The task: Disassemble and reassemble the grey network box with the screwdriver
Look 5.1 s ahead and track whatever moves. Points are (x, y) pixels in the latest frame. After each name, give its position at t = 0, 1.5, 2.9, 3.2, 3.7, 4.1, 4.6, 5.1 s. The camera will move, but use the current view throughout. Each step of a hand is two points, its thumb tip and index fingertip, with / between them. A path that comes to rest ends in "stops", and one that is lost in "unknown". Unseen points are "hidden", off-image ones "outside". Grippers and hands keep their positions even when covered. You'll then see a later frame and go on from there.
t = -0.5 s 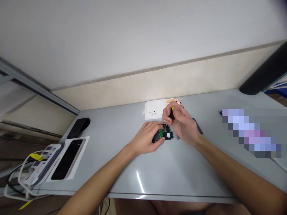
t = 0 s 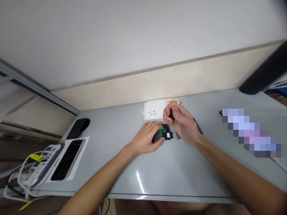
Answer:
black and yellow screwdriver: (172, 115) (172, 114) (176, 113) (180, 112) (165, 122) (176, 112) (191, 102) (199, 99)
left hand: (163, 138)/(164, 132) (162, 138)/(164, 132) (161, 134)/(162, 133) (156, 127)/(155, 128) (154, 128)/(154, 130) (159, 132)/(158, 134) (159, 117)/(159, 119) (167, 110)/(168, 114)
right hand: (172, 105)/(171, 117) (173, 105)/(171, 118) (182, 98)/(176, 113) (186, 96)/(178, 111) (169, 110)/(166, 121) (186, 95)/(181, 109) (210, 79)/(200, 94) (217, 76)/(205, 93)

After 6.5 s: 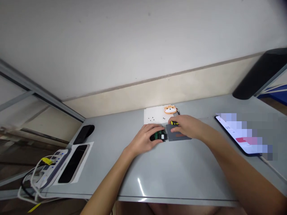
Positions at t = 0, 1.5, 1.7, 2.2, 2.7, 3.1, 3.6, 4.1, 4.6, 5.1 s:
black and yellow screwdriver: (176, 123) (175, 122) (174, 122) (173, 122) (172, 122) (173, 122) (172, 121) (171, 122) (175, 121) (180, 135)
green circuit board: (159, 135) (173, 154) (171, 153) stops
grey box base tray: (155, 135) (153, 131) (154, 134) (154, 134) (154, 134) (152, 132) (152, 134) (152, 134) (148, 135) (146, 134)
left hand: (162, 141)/(165, 130) (168, 145)/(168, 142) (150, 128)/(152, 130) (144, 124)/(143, 131) (146, 129)/(148, 131) (144, 127)/(147, 129) (141, 133)/(146, 134) unknown
right hand: (172, 131)/(174, 130) (169, 128)/(168, 129) (168, 127)/(168, 129) (168, 128)/(170, 130) (167, 127)/(169, 129) (166, 127)/(166, 128) (166, 127)/(166, 128) (165, 128)/(165, 128) (169, 127)/(169, 127) (170, 141)/(168, 136)

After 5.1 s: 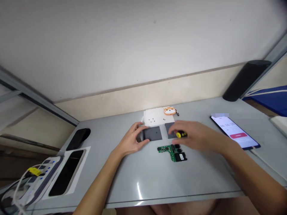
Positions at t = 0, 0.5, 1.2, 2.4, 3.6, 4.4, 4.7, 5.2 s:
black and yellow screwdriver: (183, 134) (186, 151) (172, 137) (172, 137) (173, 136) (173, 137) (172, 138) (191, 119)
green circuit board: (174, 152) (172, 149) (157, 136) (158, 135) (158, 135) (158, 136) (158, 136) (161, 137)
grey box base tray: (151, 134) (150, 135) (151, 136) (152, 136) (153, 136) (153, 137) (154, 137) (158, 138)
left hand: (147, 139)/(148, 129) (148, 141)/(147, 127) (151, 144)/(149, 126) (152, 146)/(150, 128) (153, 148)/(150, 128) (154, 148)/(152, 128) (155, 147)/(154, 128) (161, 141)/(163, 130)
right hand: (173, 140)/(171, 136) (178, 154)/(171, 148) (164, 141)/(162, 136) (163, 141)/(161, 136) (164, 142)/(161, 136) (164, 141)/(161, 136) (165, 143)/(161, 136) (190, 112)/(184, 117)

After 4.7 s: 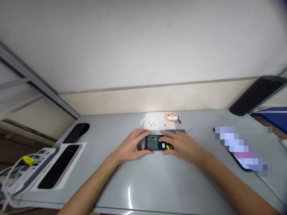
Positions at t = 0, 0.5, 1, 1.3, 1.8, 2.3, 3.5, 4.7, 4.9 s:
black and yellow screwdriver: (170, 146) (194, 130) (179, 126) (179, 126) (178, 127) (182, 125) (185, 122) (184, 130) (183, 132)
grey lid with red logo: (176, 132) (176, 132) (176, 132) (176, 132) (179, 136) (182, 138) (185, 139) (190, 139) (188, 138)
tiny black screw: hidden hidden hidden (165, 124) (165, 124) (165, 124) (167, 125) (160, 137) (159, 140)
left hand: (152, 153)/(153, 134) (158, 148)/(163, 137) (157, 148)/(163, 136) (156, 148)/(162, 137) (157, 148)/(161, 138) (157, 148)/(161, 138) (157, 147)/(161, 138) (155, 140)/(158, 139) (156, 141)/(158, 140)
right hand: (163, 150)/(160, 142) (194, 123)/(187, 127) (180, 115)/(176, 123) (180, 113)/(177, 124) (180, 114)/(177, 125) (185, 114)/(180, 124) (190, 113)/(183, 120) (189, 118)/(184, 127) (188, 120)/(183, 129)

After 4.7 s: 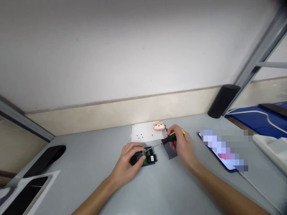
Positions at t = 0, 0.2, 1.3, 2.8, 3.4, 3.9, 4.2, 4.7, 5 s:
black and yellow screwdriver: (169, 139) (168, 141) (165, 142) (157, 139) (151, 139) (152, 135) (154, 138) (153, 138) (152, 136)
grey lid with red logo: (172, 149) (177, 144) stops
left hand: (143, 154)/(146, 152) (144, 155)/(146, 154) (142, 156)/(146, 155) (149, 160)/(150, 152) (148, 161)/(149, 157) stops
right hand: (172, 127)/(169, 136) (170, 128)/(168, 138) (166, 129)/(164, 141) (153, 134)/(156, 139) (138, 135)/(147, 139) (154, 123)/(147, 132) (148, 126)/(155, 132) (148, 127)/(155, 133) (153, 122)/(148, 128)

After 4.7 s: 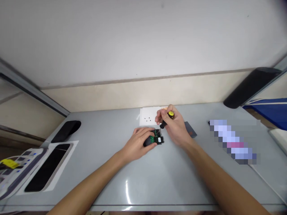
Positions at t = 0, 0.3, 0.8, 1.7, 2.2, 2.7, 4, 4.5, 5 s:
right hand: (161, 110)/(166, 117) (167, 105)/(160, 112) (168, 104)/(160, 111) (159, 109)/(171, 117) (163, 109)/(165, 117) (163, 108)/(163, 117) (162, 109)/(168, 118) (165, 108)/(166, 115) (169, 104)/(167, 116)

